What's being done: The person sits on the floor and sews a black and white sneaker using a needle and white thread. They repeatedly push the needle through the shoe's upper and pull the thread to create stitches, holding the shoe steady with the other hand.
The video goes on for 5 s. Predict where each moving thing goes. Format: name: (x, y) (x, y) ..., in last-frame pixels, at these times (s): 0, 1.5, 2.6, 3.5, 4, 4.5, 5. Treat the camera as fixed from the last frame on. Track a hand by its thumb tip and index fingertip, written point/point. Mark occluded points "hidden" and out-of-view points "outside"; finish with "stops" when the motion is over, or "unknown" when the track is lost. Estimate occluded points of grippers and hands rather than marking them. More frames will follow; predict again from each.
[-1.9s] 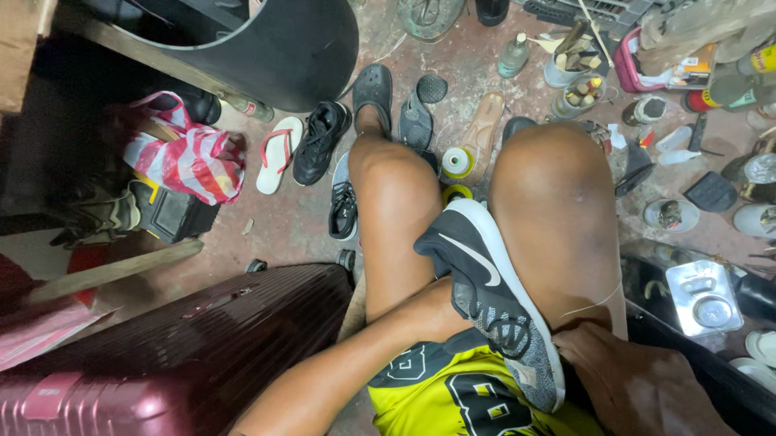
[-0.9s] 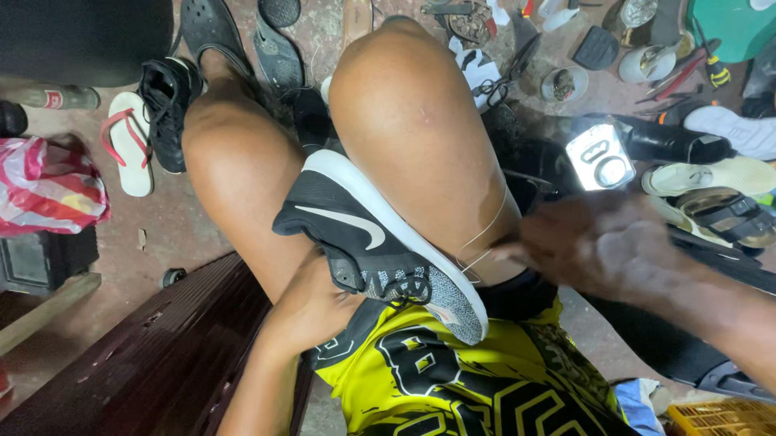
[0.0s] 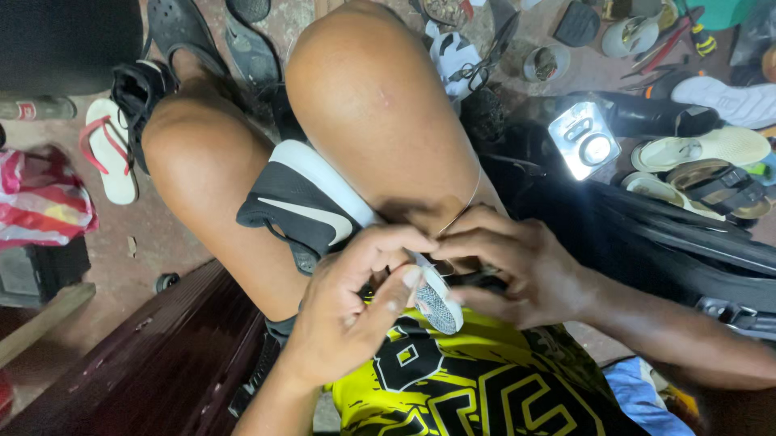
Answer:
black and white Nike sneaker: (339, 228) (330, 229) (338, 232) (347, 236) (349, 234) (342, 231) (326, 220)
sewing needle with handle (awl): hidden hidden (457, 258) hidden hidden (434, 219) (415, 199)
white thread: (461, 216) (445, 249) (254, 268) (451, 256) (447, 260) (461, 171) (447, 156)
left hand: (410, 277)/(421, 250) (443, 296)/(433, 210) (183, 263)/(179, 289) (333, 273)/(342, 264) (333, 281)/(337, 264) (340, 292)/(349, 257) (330, 288)/(331, 241)
right hand: (456, 307)/(441, 258) (470, 279)/(445, 244) (426, 304)/(422, 248) (475, 327)/(439, 223) (460, 266)/(475, 259) (408, 243)/(438, 251) (390, 225)/(415, 240)

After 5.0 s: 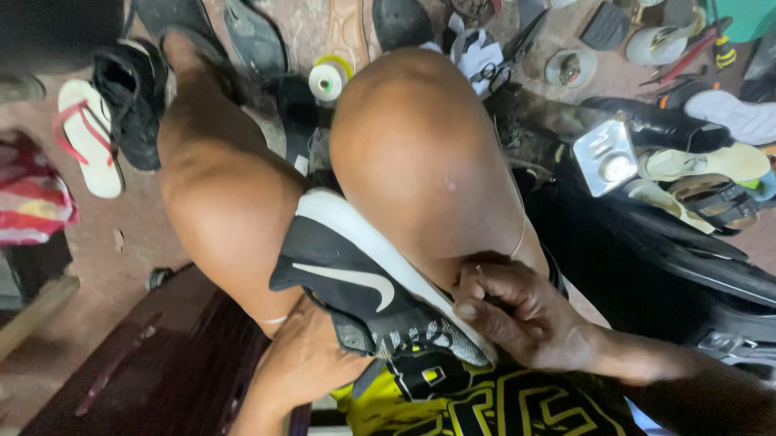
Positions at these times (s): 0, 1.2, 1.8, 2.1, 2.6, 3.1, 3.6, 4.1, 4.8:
black and white Nike sneaker: (376, 281) (369, 297) (373, 302) (372, 293) (361, 280) (359, 276) (369, 296) (397, 284) (411, 264)
sewing needle with handle (awl): (483, 281) (485, 370) (480, 371) (487, 361) (487, 357) (488, 354) (488, 350) (504, 333) (513, 318)
white thread: (520, 240) (293, 336) (290, 342) (292, 340) (292, 332) (292, 330) (292, 341) (288, 299) (336, 361)
left hand: (373, 342)/(370, 289) (407, 359)/(394, 336) (417, 371)/(406, 337) (439, 379)/(424, 337) (439, 369)/(419, 332) (433, 351)/(436, 333) (417, 371)/(419, 346) (149, 335)/(145, 349) (263, 353)/(287, 343)
right hand: (459, 311)/(481, 323) (509, 375)/(478, 364) (513, 368)/(471, 353) (514, 356)/(480, 338) (490, 360)/(451, 327) (467, 348)/(454, 318) (490, 342)/(481, 337) (509, 323)/(487, 317) (519, 312)/(497, 301)

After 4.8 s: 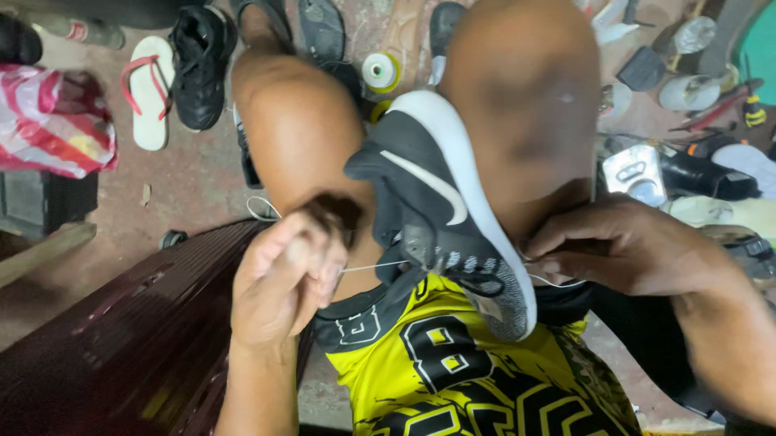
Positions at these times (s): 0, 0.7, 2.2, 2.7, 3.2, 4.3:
black and white Nike sneaker: (446, 216) (427, 224) (423, 233) (421, 233) (437, 232) (424, 230)
white thread: (370, 266) (327, 219) (507, 256) (521, 264) stops
left hand: (302, 239)/(326, 238) (416, 270)/(414, 244) (421, 280)/(422, 252) (413, 282)/(414, 259) (419, 283)/(426, 244) (399, 270)/(408, 238)
right hand: (550, 274)/(528, 261) (548, 287)/(531, 271) (545, 307)/(522, 275) (527, 285)/(556, 275) (531, 275)/(570, 262) (551, 284)/(565, 268)

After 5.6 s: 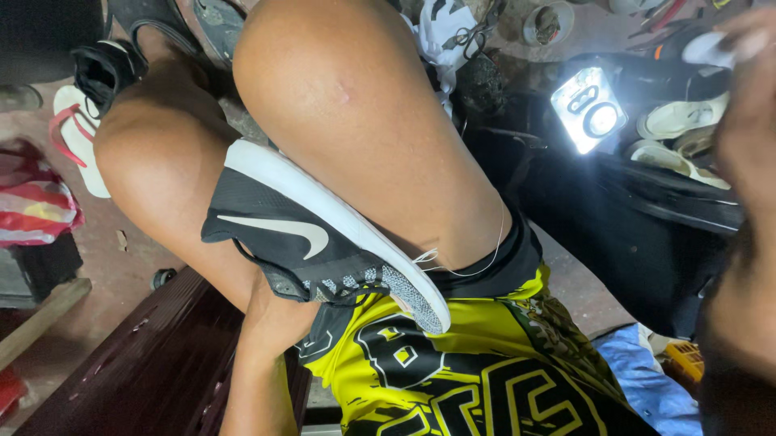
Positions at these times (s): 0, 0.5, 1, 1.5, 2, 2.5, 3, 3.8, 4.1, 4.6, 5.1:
black and white Nike sneaker: (321, 237) (323, 239) (323, 240) (311, 237) (310, 235) (313, 229) (305, 228) (302, 245) (293, 255) (280, 260) (285, 257)
sewing needle with handle (awl): hidden (450, 253) (438, 250) (445, 270) (439, 258) (470, 239) (459, 225) hidden hidden hidden hidden
white thread: (443, 264) (428, 258) (425, 256) (417, 256) (238, 279) (439, 245) (452, 239) (418, 276) (405, 296) (420, 246) (418, 239)
left hand: (328, 272)/(319, 242) (328, 271)/(325, 245) (326, 268)/(324, 244) (317, 287)/(320, 282) (187, 284)/(162, 282) (407, 303)/(358, 252) (439, 253)/(433, 233) (407, 303)/(427, 242) (438, 338)/(419, 216) (435, 338)/(398, 202) (372, 337)/(380, 296)
right hand: (723, 60)/(700, 57) (485, 261)/(458, 240) (469, 259)/(441, 237) (402, 317)/(396, 241) (404, 315)/(396, 245) (491, 239)/(438, 223) (467, 243)/(433, 218) (471, 293)/(475, 291) (424, 300)/(423, 286) (599, 142)/(605, 106) (453, 286)/(429, 251)

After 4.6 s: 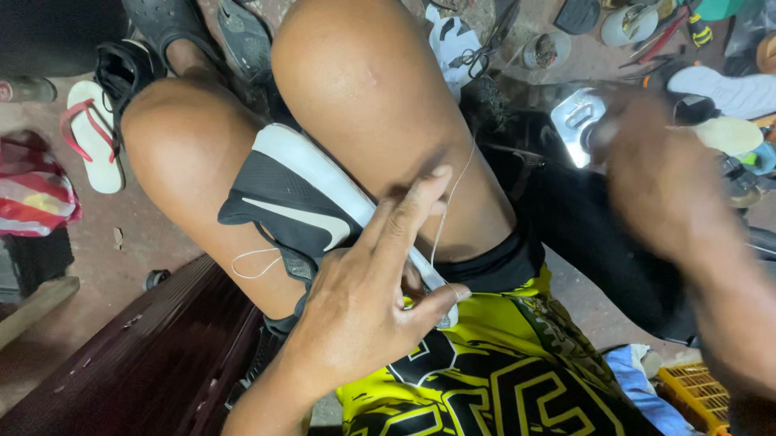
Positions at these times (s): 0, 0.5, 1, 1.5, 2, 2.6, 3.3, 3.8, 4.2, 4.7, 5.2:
black and white Nike sneaker: (321, 216) (331, 208) (327, 216) (339, 211) (321, 214) (317, 212) (334, 215) (327, 235) (330, 242) (328, 237) (338, 233)
sewing needle with handle (awl): hidden hidden (450, 255) (471, 231) (451, 240) (448, 236) (487, 214) (523, 193) (453, 213) (449, 185) (514, 185)
white thread: (443, 224) (439, 217) (441, 244) (282, 250) (242, 260) (450, 226) (450, 219) (463, 233) (458, 152) (452, 132) (459, 184)
left hand: (461, 301)/(436, 164) (404, 294)/(420, 245) (325, 275)/(315, 268) (289, 277)/(256, 227) (154, 245)/(147, 312) (305, 277)/(302, 253) (323, 272)/(330, 251) (319, 296)/(317, 255) (334, 313)/(323, 260) (325, 309)/(317, 256) (356, 275)/(346, 258)
right hand: (607, 137)/(612, 105) (473, 262)/(451, 229) (417, 312)/(408, 233) (449, 278)/(435, 215) (427, 283)/(413, 225) (424, 289)/(408, 228) (428, 287)/(417, 207) (500, 217)/(508, 235) (434, 232)/(461, 248) (428, 208)/(451, 227) (505, 192)/(477, 197)

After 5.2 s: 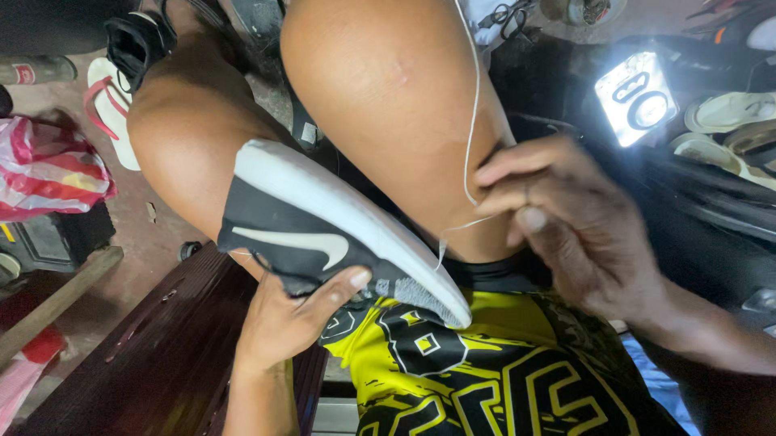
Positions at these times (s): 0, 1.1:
sewing needle with handle (awl): (529, 203) (444, 297)
white thread: (468, 194) (487, 205)
left hand: (361, 279)/(352, 259) (354, 302)/(347, 277)
right hand: (518, 213)/(486, 215) (475, 308)/(431, 287)

